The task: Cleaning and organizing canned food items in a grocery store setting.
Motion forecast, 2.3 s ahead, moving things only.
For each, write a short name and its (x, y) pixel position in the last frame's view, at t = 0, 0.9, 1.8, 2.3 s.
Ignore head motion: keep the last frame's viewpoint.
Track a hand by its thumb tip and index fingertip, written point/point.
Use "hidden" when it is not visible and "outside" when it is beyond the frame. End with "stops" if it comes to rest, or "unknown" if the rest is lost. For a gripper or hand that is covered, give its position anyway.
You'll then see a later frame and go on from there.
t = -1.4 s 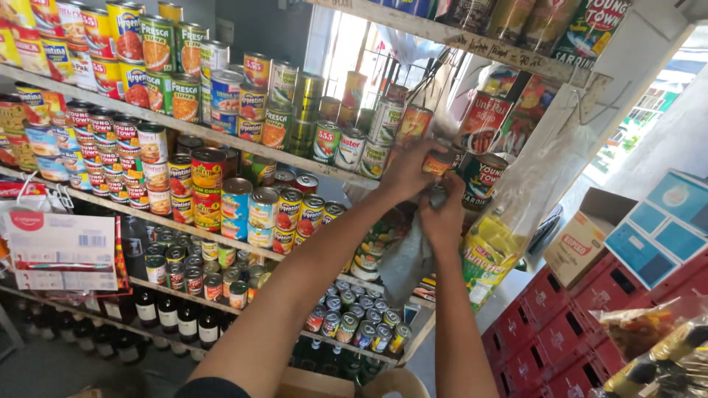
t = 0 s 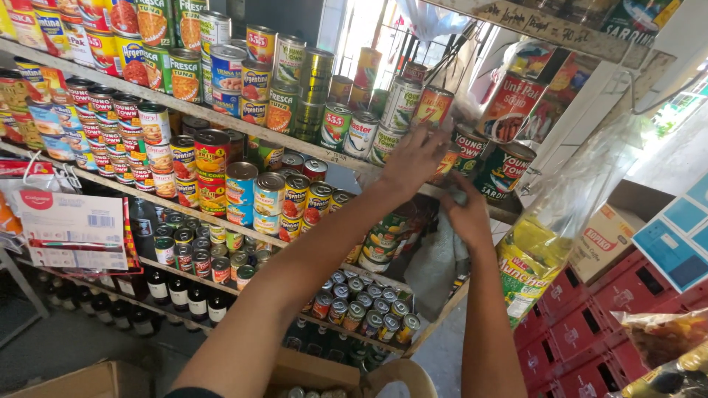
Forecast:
grey cleaning cloth: (436, 261) (354, 390) outside outside
left hand: (427, 162)/(444, 143) (356, 334)/(368, 318) (360, 378)/(363, 365) (332, 395)/(336, 394)
right hand: (443, 199)/(448, 176) (373, 337)/(378, 329) (359, 390)/(367, 378) outside

